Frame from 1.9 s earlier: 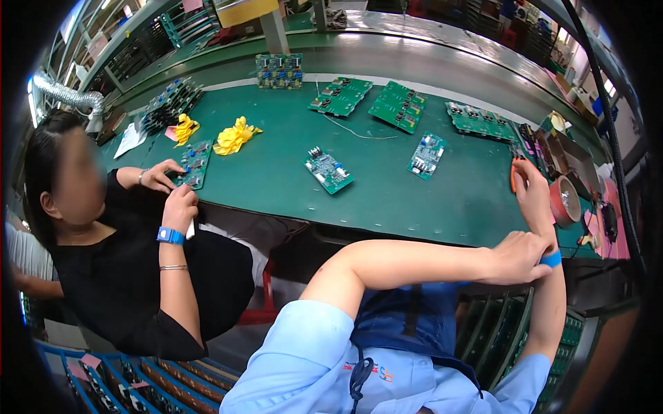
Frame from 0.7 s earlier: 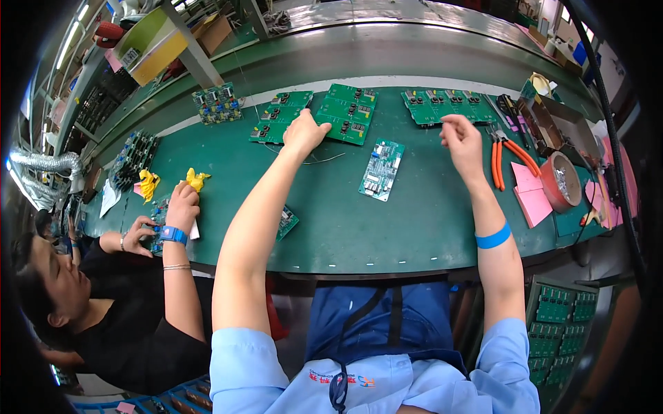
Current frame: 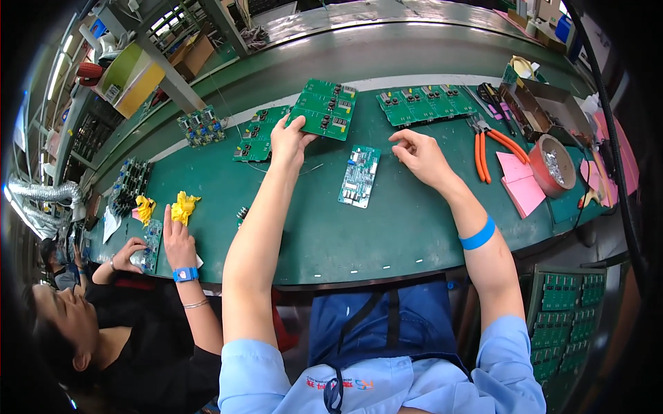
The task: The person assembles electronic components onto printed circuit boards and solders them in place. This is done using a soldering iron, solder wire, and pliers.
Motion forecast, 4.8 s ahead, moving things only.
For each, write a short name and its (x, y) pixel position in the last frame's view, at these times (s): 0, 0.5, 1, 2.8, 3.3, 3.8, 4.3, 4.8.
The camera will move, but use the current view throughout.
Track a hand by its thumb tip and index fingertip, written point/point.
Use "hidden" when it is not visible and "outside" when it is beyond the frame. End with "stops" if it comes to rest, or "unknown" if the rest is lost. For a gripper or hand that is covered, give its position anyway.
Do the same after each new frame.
green circuit panel with three digit displays: (322, 110) (375, 162) (364, 160) (359, 162) (361, 161) (358, 162) (362, 163) (358, 142)
left hand: (302, 115)/(296, 111) (341, 157)/(341, 140) (349, 169)/(343, 149) (336, 164)/(340, 153) (335, 164)/(338, 153) (335, 163)/(336, 150) (329, 161)/(333, 151) (282, 147)/(333, 143)
right hand: (395, 151)/(393, 144) (422, 120)/(401, 116) (417, 128)/(404, 119) (419, 128)/(392, 128) (418, 128)/(391, 129) (415, 129)/(391, 125) (416, 127)/(388, 130) (427, 122)/(402, 124)

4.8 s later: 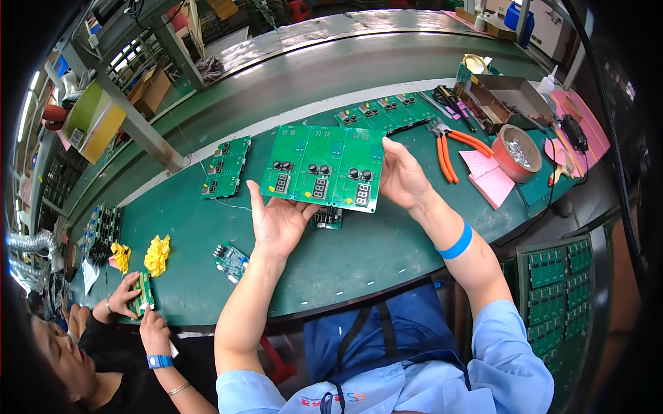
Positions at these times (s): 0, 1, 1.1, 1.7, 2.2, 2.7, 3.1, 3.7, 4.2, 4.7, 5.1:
green circuit panel with three digit displays: (323, 167) (302, 182) (303, 182) (304, 182) (305, 183) (310, 183) (318, 186) (331, 193) (332, 193) (334, 197) (334, 198)
left hand: (248, 180)/(298, 169) (287, 185)/(288, 172) stops
right hand: (387, 135)/(363, 141) (349, 191)/(334, 168) (350, 193)/(333, 170) (352, 175)/(335, 170) (352, 176)/(336, 171) (358, 163)/(336, 173) (357, 159)/(338, 163) stops

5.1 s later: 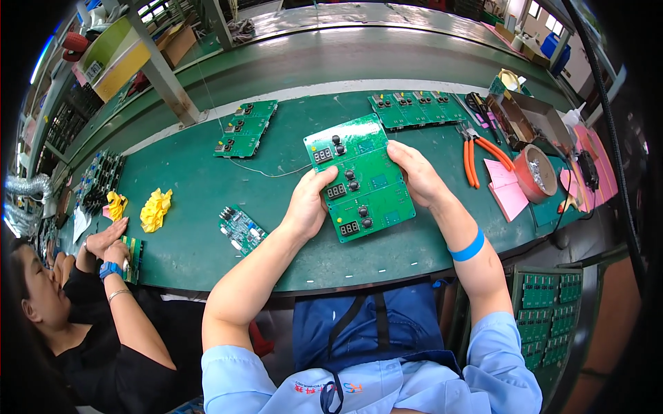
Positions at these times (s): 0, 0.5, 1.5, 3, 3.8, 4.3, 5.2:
green circuit panel with three digit displays: (359, 178) (358, 177) (329, 142) (351, 164) (352, 163) (352, 161) (359, 156)
left hand: (335, 167)/(347, 162) (334, 168)/(341, 159) (304, 154)/(322, 141) (327, 173)/(359, 172) (326, 170)/(358, 173) (335, 172)/(362, 173) (337, 168)/(364, 169)
right hand: (389, 146)/(369, 147) (387, 146)/(370, 147) (401, 138)/(372, 142) (398, 134)/(377, 148) unknown

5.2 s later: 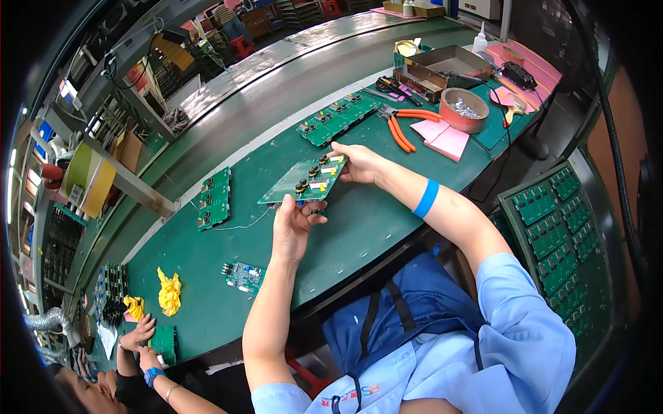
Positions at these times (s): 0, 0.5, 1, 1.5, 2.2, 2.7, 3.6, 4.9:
green circuit panel with three digit displays: (305, 179) (307, 178) (293, 166) (284, 165) (293, 165) (302, 170) (283, 177) (282, 179)
left hand: (287, 195)/(310, 186) (291, 197)/(308, 183) (252, 190)/(276, 173) (260, 190)/(264, 179) (293, 195)/(280, 181) (267, 194)/(284, 172) (274, 195)/(282, 186) (265, 192)/(280, 183)
right hand: (333, 142)/(326, 157) (336, 142)/(329, 150) (336, 140)/(321, 142) (332, 160)/(317, 156) (339, 153)/(321, 151) (345, 146)/(327, 140) (326, 182)/(316, 174) (318, 180)/(308, 173)

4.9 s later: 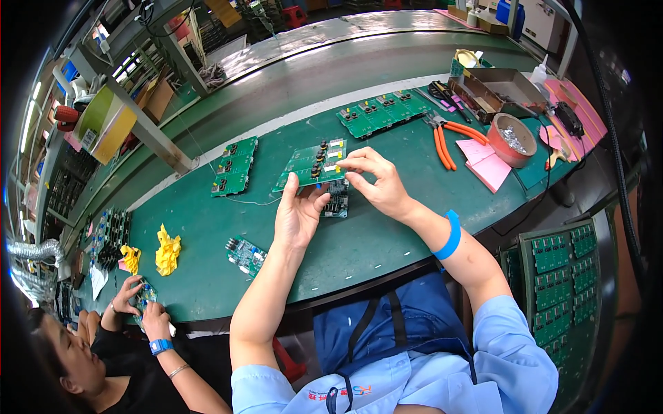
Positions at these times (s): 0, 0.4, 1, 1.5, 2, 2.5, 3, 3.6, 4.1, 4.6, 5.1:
green circuit panel with three digit displays: (312, 165) (312, 162) (313, 161) (314, 164) (315, 163) (327, 170) (324, 170) (324, 170) (338, 169) (343, 175) (461, 194)
left hand: (291, 174)/(309, 168) (296, 177)/(309, 172) (294, 178)/(309, 171) (295, 180)/(311, 171) (293, 179)/(310, 171) (281, 181)/(313, 173) (274, 179)/(311, 173) (289, 181)/(312, 173) (336, 207)/(338, 184) (323, 208)/(336, 183) (359, 215)/(381, 202)
right hand: (350, 175)/(341, 165) (349, 179)/(349, 171) (351, 178)/(355, 173) (350, 179)/(356, 172) (357, 173)/(359, 166) (378, 147)/(369, 136) (380, 151)/(366, 139) (379, 153)/(364, 139) (388, 138)/(384, 115) (408, 152)/(407, 136) (524, 254)/(518, 241)

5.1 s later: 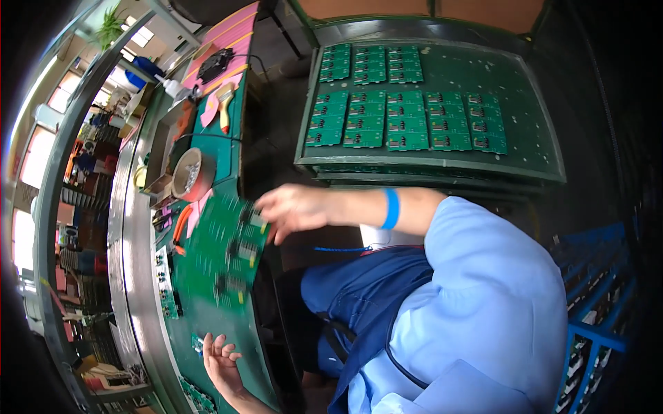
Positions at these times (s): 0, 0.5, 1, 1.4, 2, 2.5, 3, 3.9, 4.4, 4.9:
green circuit panel with three digit displays: (222, 252) (434, 59) (439, 58) (437, 62) (338, 65) hidden hidden hidden hidden hidden
small circuit board with white connectors: (199, 346) (199, 346) (199, 346) (199, 346) (199, 346) outside (200, 380) (212, 359) stops
left hand: (209, 361)/(209, 336) (204, 340)/(194, 330) outside outside/(200, 412) outside outside (195, 385)/(196, 383) (207, 364)/(207, 357) stops
right hand: (264, 214)/(254, 216) (440, 66)/(440, 67) (433, 65)/(436, 67) (433, 68)/(433, 71) (369, 43)/(364, 43) (217, 235)/(210, 240) (193, 351)/(196, 350) stops

